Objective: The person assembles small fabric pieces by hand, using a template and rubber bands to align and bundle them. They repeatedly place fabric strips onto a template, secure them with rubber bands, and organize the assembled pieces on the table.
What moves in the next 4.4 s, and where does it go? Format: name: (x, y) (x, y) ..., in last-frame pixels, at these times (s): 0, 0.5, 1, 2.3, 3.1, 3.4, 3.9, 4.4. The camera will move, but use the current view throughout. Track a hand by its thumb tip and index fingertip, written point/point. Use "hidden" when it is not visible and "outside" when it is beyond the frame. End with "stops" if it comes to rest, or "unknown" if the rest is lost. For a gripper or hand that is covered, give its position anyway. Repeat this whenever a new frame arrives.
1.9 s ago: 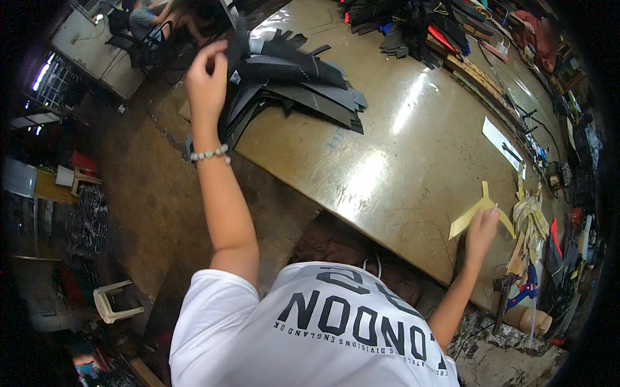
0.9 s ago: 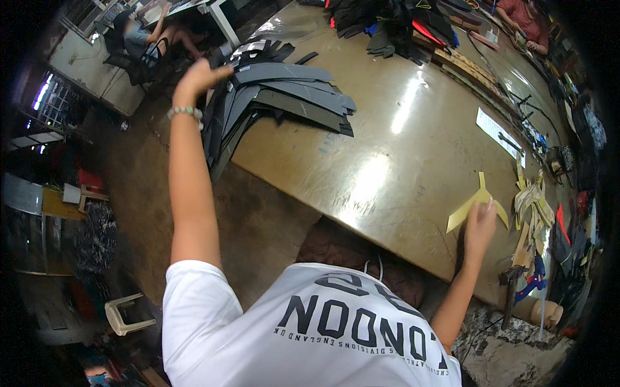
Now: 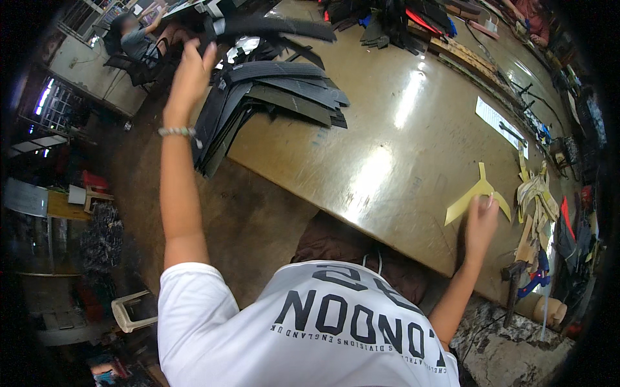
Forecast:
stack of black and grey Y-shaped fabric pieces: (242, 63) (252, 88) (315, 88) (315, 96) stops
small white marker: (490, 200) (490, 175) (347, 86) (470, 141) (472, 115) stops
left hand: (217, 46)/(198, 43) (246, 111)/(220, 88) (302, 123)/(288, 90) (305, 208)/(312, 207) (376, 227)/(377, 221) (373, 230)/(372, 225) (342, 262)/(335, 258) (312, 223)/(317, 222)
right hand: (477, 196)/(481, 207) (459, 180)/(482, 178) (332, 130)/(351, 90) (451, 154)/(464, 145) (377, 229)/(386, 227) (373, 232)/(380, 230) (338, 268)/(346, 271) (361, 232)/(364, 229)

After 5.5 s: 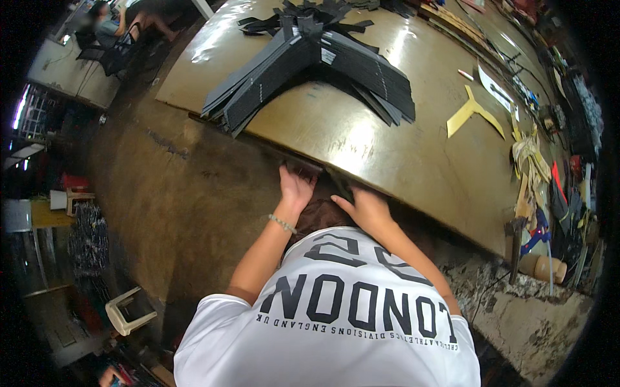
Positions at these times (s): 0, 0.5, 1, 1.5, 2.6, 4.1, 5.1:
stack of black and grey Y-shaped fabric pieces: (312, 48) (312, 48) (312, 48) (312, 48) (312, 48) (321, 53) (300, 62)
wooden table drawer: (262, 147) (246, 147) (246, 147) (246, 147) (264, 149) hidden hidden
yellow tying string: hidden (310, 172) (310, 172) (267, 162) (429, 177) (415, 77) (394, 70)
left hand: (282, 161)/(302, 157) (259, 190)/(262, 199) (277, 159)/(270, 158) (292, 166)/(285, 163) (277, 157)/(278, 160) (307, 82)/(329, 48) (287, 86)/(303, 59)
right hand: (339, 199)/(350, 191) (325, 196)/(329, 190) (326, 199)/(327, 196) (308, 195)/(301, 165) (497, 179)/(491, 184) (455, 90)/(450, 95) (445, 86)/(444, 87)

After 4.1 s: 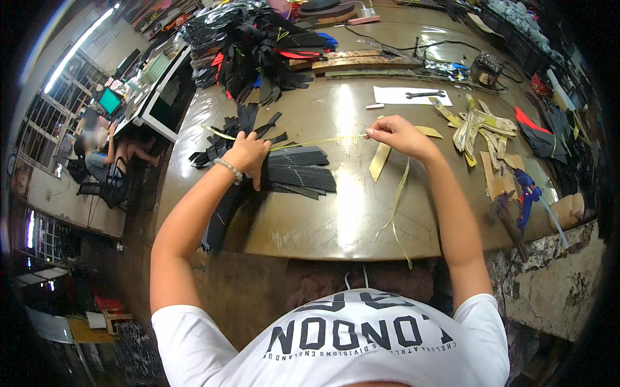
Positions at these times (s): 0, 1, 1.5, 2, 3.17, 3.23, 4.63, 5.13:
stack of black and grey Y-shaped fabric pieces: (254, 163) (242, 178) (243, 195) (238, 198) (201, 117) (196, 114) (286, 182) (289, 179)
yellow tying string: (334, 139) (314, 144) (316, 152) (308, 159) (206, 182) (204, 174) (290, 194) (302, 171)
left hand: (254, 191)/(259, 153) (241, 201)/(245, 173) (239, 224)/(252, 190) (235, 222)/(240, 197) (170, 104)/(180, 91) (156, 107)/(170, 90) (307, 151)/(299, 148) (303, 159)/(296, 162)
right hand: (364, 132)/(366, 137) (357, 133)/(360, 132) (359, 131)/(363, 129) (354, 138)/(358, 136) (265, 270)/(243, 256) (259, 252)/(242, 240) (288, 187)/(290, 180) (295, 137)/(303, 135)

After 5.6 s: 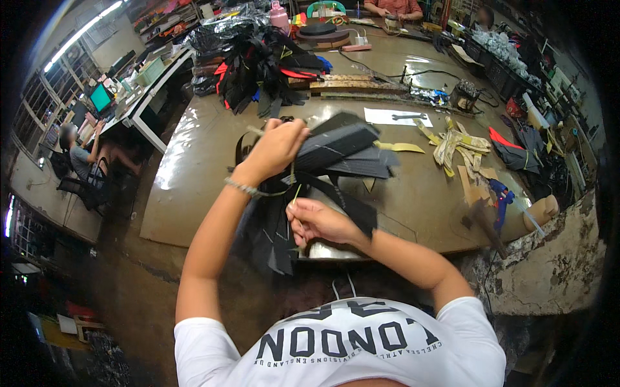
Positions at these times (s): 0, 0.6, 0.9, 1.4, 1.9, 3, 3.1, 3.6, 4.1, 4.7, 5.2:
yellow tying string: (294, 189) (312, 170) (309, 165) (305, 161) (296, 164) (305, 175) (303, 175) (302, 178) (295, 183) (296, 187) (298, 181)
left hand: (306, 135)/(299, 136) (304, 178)/(303, 174) (299, 176)/(297, 169) (302, 169)/(300, 168) (298, 165)/(296, 168) (301, 182)/(300, 181) (297, 181)/(296, 182) (297, 181)/(297, 186) (295, 182)/(296, 185) (292, 191)/(288, 193) (285, 181)/(293, 182)
right hand: (295, 207)/(293, 222) (318, 146)/(319, 157) (324, 137)/(319, 147) (322, 115)/(310, 130) (295, 179)/(295, 173) (319, 131)/(317, 139) (320, 129)/(317, 136) (316, 179)/(322, 175) (305, 186)/(309, 181) (304, 170)/(314, 172) (306, 173)/(309, 175)

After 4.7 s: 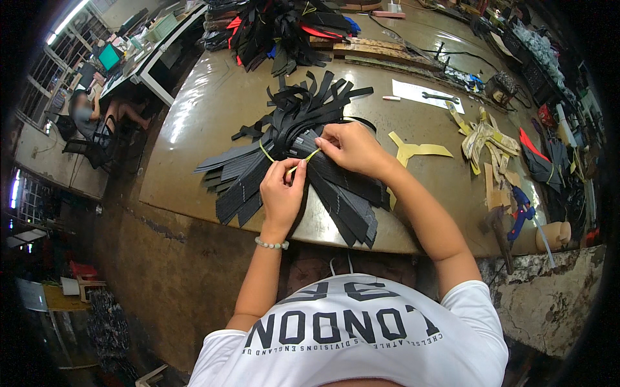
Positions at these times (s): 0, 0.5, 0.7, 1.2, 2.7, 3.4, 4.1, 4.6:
yellow tying string: (307, 159) (310, 154) (311, 147) (315, 150) (308, 154) (308, 158) stops
left hand: (302, 163)/(298, 164) (295, 152)/(304, 154) (314, 148)/(314, 150) (313, 155)/(310, 147) (305, 157)/(310, 154) (305, 159)/(311, 157) (303, 167)/(302, 164) (298, 167)/(296, 163)
right hand: (319, 142)/(329, 144) (320, 145)/(324, 147) (317, 143)/(317, 144) (313, 135)/(318, 141) (320, 162)/(317, 157) (314, 169)/(315, 160) (325, 166)/(329, 156) (333, 162)/(332, 155)

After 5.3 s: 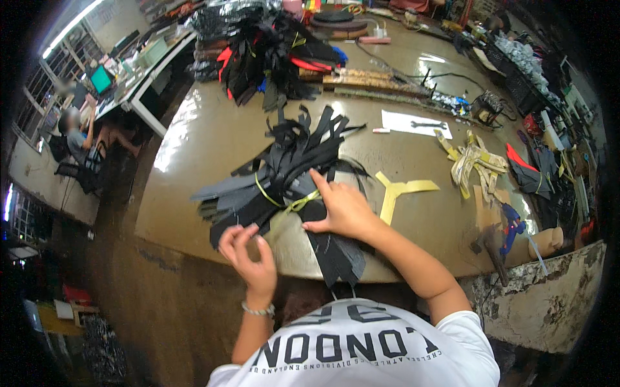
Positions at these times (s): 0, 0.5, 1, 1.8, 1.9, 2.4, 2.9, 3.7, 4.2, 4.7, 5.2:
stack of black and grey Y-shaped fabric pieces: (295, 182) (263, 82) (269, 36) stops
yellow tying string: (300, 202) (254, 101) (258, 22) (258, 22) (258, 22) (258, 22) (258, 22) (258, 22) (258, 22) (258, 22) hidden
bundle of grey, red and black fabric pieces: (531, 178) (531, 178) (531, 178) (527, 178) (527, 176) (537, 181) (574, 86) (302, 197) (302, 197) (302, 188) (280, 204)
yellow tying string: (538, 186) (538, 186) (538, 186) (538, 186) (538, 186) (538, 186) (538, 186) (538, 186) (274, 189) (241, 171) (205, 261)
left hand: (260, 241)/(252, 228) (291, 255)/(290, 250) (301, 257)/(302, 252) (287, 256)/(289, 250) (287, 258)/(287, 250) (291, 265)/(290, 257) (293, 263)/(294, 260) (260, 201)/(257, 187) (274, 161)/(267, 162) (163, 121)/(169, 120) (102, 217)/(101, 216)
right hand: (308, 227)/(316, 170) (281, 110)/(254, 51) (279, 99)/(278, 64) (536, 166)/(534, 185) (534, 170)/(533, 192) (547, 173)/(543, 180) unknown

